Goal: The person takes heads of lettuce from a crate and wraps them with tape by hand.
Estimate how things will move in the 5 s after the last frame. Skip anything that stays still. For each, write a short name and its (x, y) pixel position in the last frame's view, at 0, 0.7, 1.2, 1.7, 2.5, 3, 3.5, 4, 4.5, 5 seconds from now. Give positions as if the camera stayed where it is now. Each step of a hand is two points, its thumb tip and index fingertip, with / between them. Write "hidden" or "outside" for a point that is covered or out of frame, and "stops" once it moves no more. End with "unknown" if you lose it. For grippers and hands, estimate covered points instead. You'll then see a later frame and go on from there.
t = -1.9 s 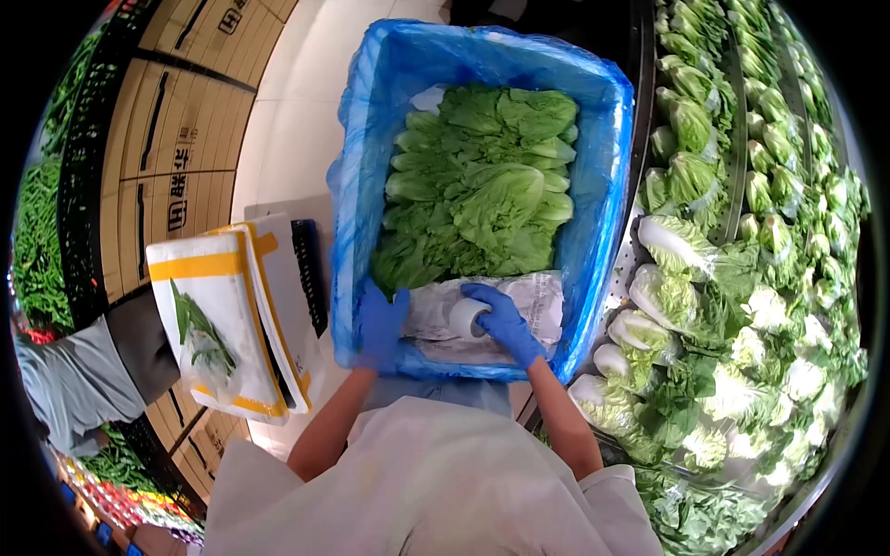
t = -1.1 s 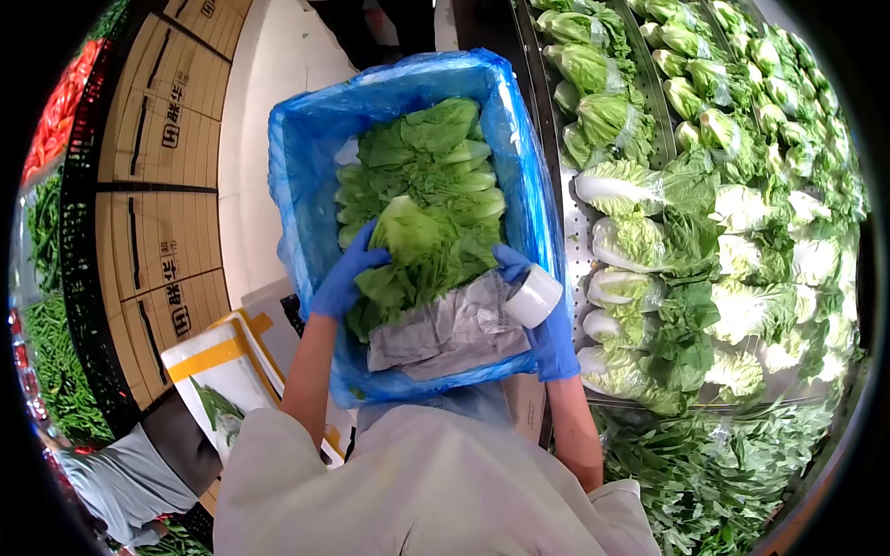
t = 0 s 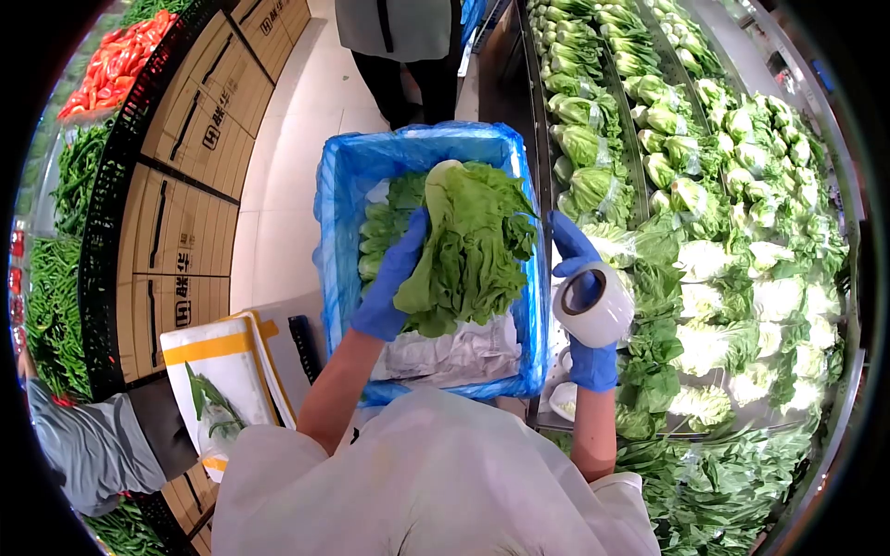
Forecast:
roll of clear tape: (594, 304) (565, 303) (604, 328) (516, 333) (513, 329) (543, 280) (511, 275) (489, 354) (534, 265) (482, 266)
large head of green lettuce: (466, 243) (478, 275) (484, 275) (475, 264) (452, 270) (432, 281) (385, 348) (418, 317) (425, 363) (443, 368)
loose lettuce leaf: hidden hidden hidden hidden hidden (537, 351) (440, 309) hidden hidden hidden
left hand: (425, 216)/(455, 206) (491, 299)/(456, 227) (437, 270)/(445, 243) (493, 292)/(431, 226) (473, 314)/(431, 241) (444, 314)/(431, 251) (350, 321)/(379, 291) (409, 319)/(423, 295) (427, 317)/(452, 302) (395, 318)/(420, 302)
right hand: (572, 278)/(567, 279) (535, 270)/(529, 277) (580, 294)/(558, 286) (521, 296)/(512, 270) (511, 303)/(507, 281) (511, 271)/(506, 269) (460, 264)/(458, 254) (460, 337)/(445, 341) (533, 264)/(541, 238) (477, 294)/(492, 272)

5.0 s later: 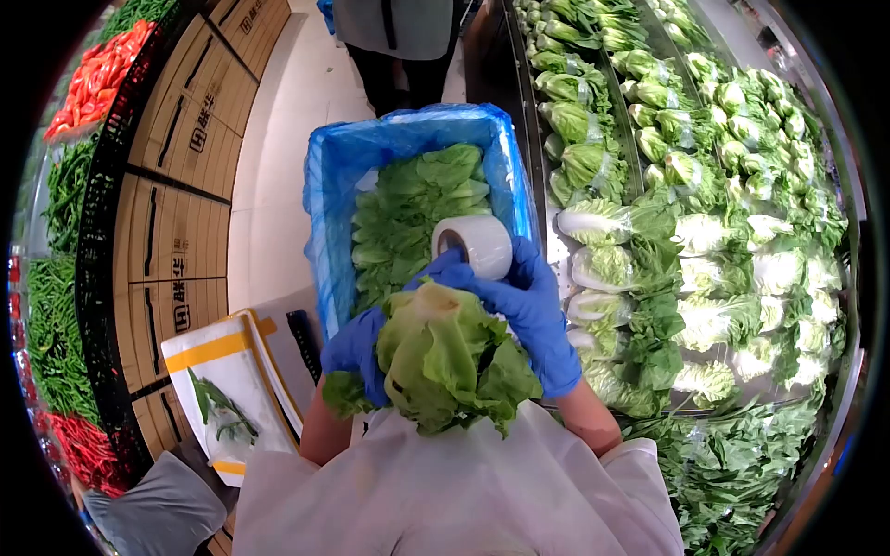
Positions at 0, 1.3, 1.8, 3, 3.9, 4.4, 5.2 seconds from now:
roll of clear tape: (473, 247) (462, 262) (485, 278) (462, 265) (483, 340) (473, 343) (493, 323)
large head of green lettuce: (438, 354) (455, 357) (432, 370) (454, 362) (395, 378) (372, 368) (412, 344)
left hand: (386, 306)/(412, 288) (432, 407)/(462, 291) (397, 382)/(450, 300) (432, 418)/(449, 294) (374, 339)/(412, 304) (345, 308)/(378, 287) (379, 290)/(409, 281)
right hand: (468, 277)/(483, 252) (472, 245)/(467, 234) (521, 204)/(499, 209) (501, 290)/(483, 280) (505, 321)/(501, 311) (502, 324)/(494, 313) (523, 262)/(511, 261)

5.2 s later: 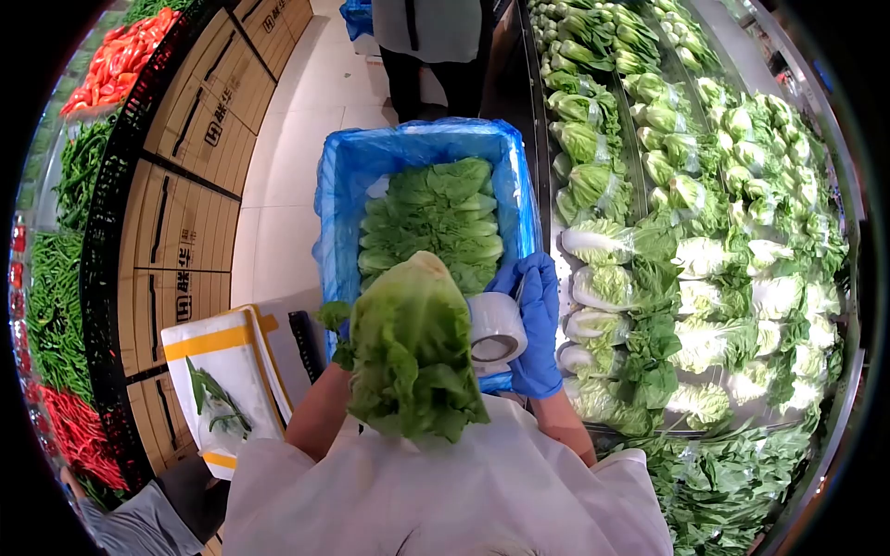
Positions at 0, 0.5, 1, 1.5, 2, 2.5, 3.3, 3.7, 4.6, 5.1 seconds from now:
roll of clear tape: (492, 331) (547, 347) (495, 317) (498, 307) (505, 308) (508, 379) (498, 335) (493, 315) (482, 276) (523, 349)
large head of green lettuce: (413, 347) (431, 325) (453, 295) (452, 283) (445, 283) (437, 303) (473, 363) (482, 380) (462, 347) (444, 316)
left hand: (384, 293)/(414, 287) (435, 343)/(439, 283) (459, 307)/(430, 258) (471, 287)/(437, 253) (460, 284)/(436, 254) (431, 296)/(438, 265) (472, 373)/(495, 311) (487, 406)/(495, 347) (475, 320)/(484, 303) (443, 290)/(452, 267)
right hand: (524, 273)/(513, 271) (564, 295)/(562, 283) (471, 278)/(469, 266) (473, 282)/(472, 250) (488, 302)/(490, 257) (510, 372)/(504, 350) (524, 377)/(516, 349) (511, 328)/(490, 325) (495, 292)/(466, 282) (521, 369)/(517, 351)

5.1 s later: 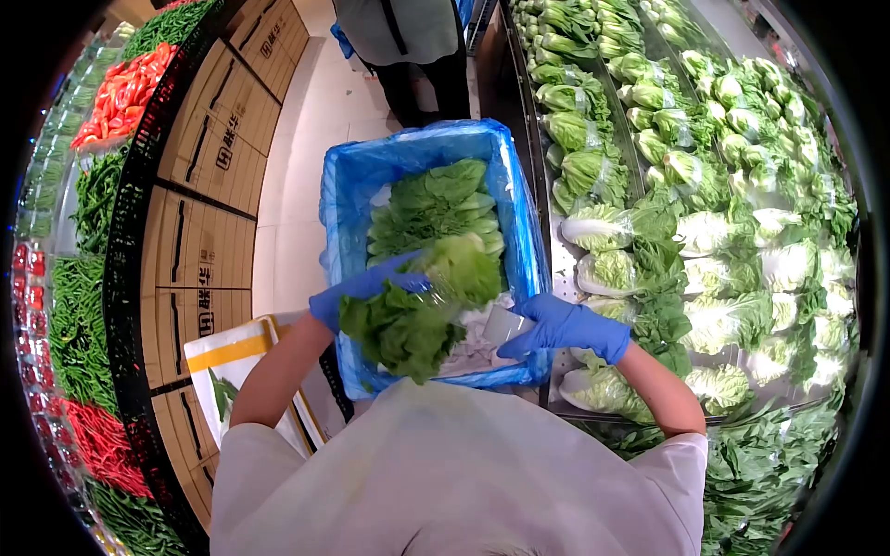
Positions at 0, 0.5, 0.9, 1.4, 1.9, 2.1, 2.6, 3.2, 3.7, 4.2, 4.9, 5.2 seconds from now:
roll of clear tape: (508, 331) (483, 276) (452, 285) (490, 350) (531, 345) (530, 299) (488, 273) (515, 348) (493, 329) (477, 315) (490, 280) (500, 306)
large head of green lettuce: (428, 303) (476, 356) (433, 339) (434, 317) (425, 306) (444, 340) (470, 368) (438, 312) (459, 356) (477, 383) (458, 324) (480, 307)
left hand: (421, 277)/(436, 257) (486, 369)/(483, 313) (460, 321)/(475, 278) (414, 311)/(431, 290) (418, 322)/(429, 278) (424, 356)/(448, 287) (466, 380)/(489, 329) (407, 297)/(431, 286) (444, 356)/(471, 310) (461, 410)/(487, 349) (486, 348)/(467, 275) (491, 331)/(476, 272)
right hand: (505, 351)/(504, 335) (501, 297)/(477, 281) (470, 332)/(444, 292) (498, 391)/(479, 352) (524, 378)/(530, 344) (522, 340)/(524, 296) (512, 283)/(472, 268) (519, 385)/(504, 345) (513, 357)/(496, 319) (501, 332)/(479, 306) (502, 321)/(486, 259) (501, 343)/(503, 293)

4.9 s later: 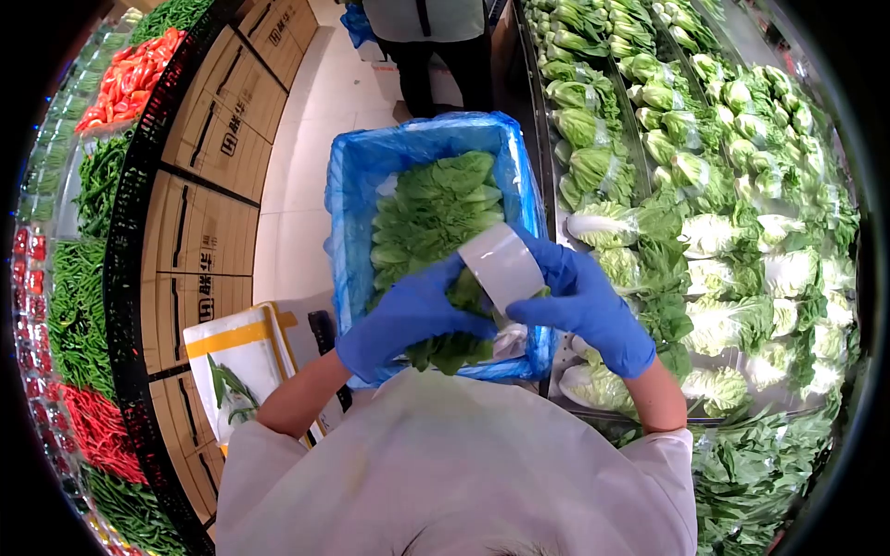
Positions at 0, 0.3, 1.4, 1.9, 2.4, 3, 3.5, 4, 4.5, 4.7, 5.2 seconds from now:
roll of clear tape: (502, 268) (510, 295) (497, 302) (455, 326) (509, 250) (527, 262) (584, 305) (595, 317) (598, 310) (595, 314) (495, 291)
large head of green lettuce: (466, 313) (490, 299) (475, 308) (469, 255) (458, 253) (466, 287) (553, 149) (600, 125) (591, 128) stops
left hand: (493, 337)/(476, 264) (498, 321)/(485, 262) (477, 299)/(448, 256) (473, 252)/(427, 214) (454, 237)/(433, 210) (471, 250)/(467, 239) (586, 162)/(573, 112) (602, 108)/(602, 131) (615, 135)/(606, 151) (531, 169)/(529, 176) (401, 300)/(376, 286)
right hand: (514, 309)/(498, 247) (510, 332)/(513, 282) (484, 324)/(487, 294) (441, 358)/(444, 314) (528, 238)/(513, 217) (538, 257)/(528, 247) (593, 303)/(590, 294) (603, 317)/(599, 310) (616, 312)/(604, 302) (614, 312)/(600, 304) (507, 282)/(503, 276)

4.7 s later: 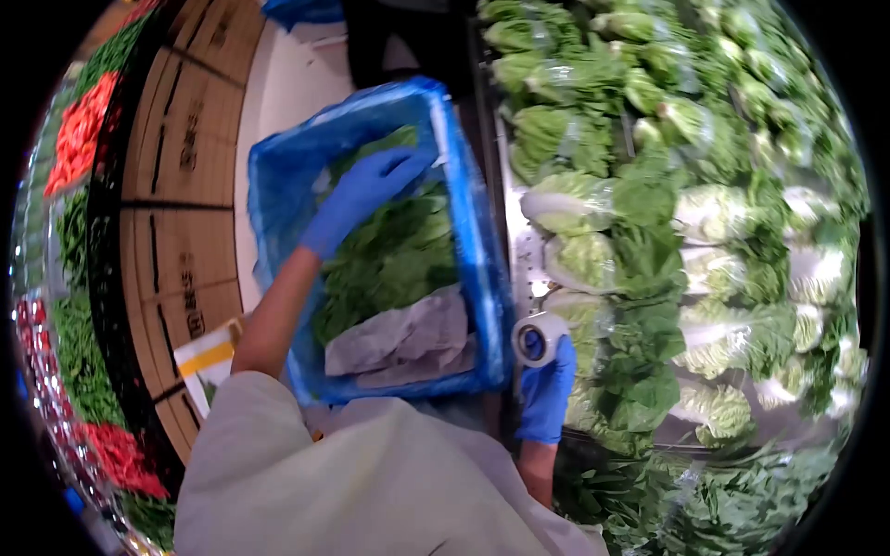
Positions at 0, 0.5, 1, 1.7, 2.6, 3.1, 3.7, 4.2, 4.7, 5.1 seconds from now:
roll of clear tape: (540, 339) (407, 316) (376, 322) (393, 355) (393, 352) (400, 354) (399, 352) (396, 352) (412, 319) (415, 354)
crumpled sheet of newspaper: (403, 341) (403, 341) (375, 346) (398, 348) (389, 345) (417, 340) (401, 344) (402, 346) (380, 356) (371, 362)
small head of green lettuce: hidden (335, 305) (335, 305) (342, 300) (357, 280) (345, 271) stops
left hand: (420, 161)/(427, 167) (342, 310)/(318, 296) (352, 382)/(350, 372) (344, 315)/(316, 306) (354, 269)/(333, 240) (418, 140)/(401, 125) (427, 180)/(425, 154) (444, 244)/(442, 205) (416, 388)/(435, 369) (437, 295)/(440, 279)
right hand: (565, 339)/(550, 323) (417, 307)/(418, 296) (369, 319)/(376, 315) (384, 352)/(391, 348) (382, 348)/(395, 342) (394, 350)/(402, 346) (393, 349)/(400, 346) (387, 347)/(401, 344) (408, 327)/(416, 318) (411, 349)/(417, 346)

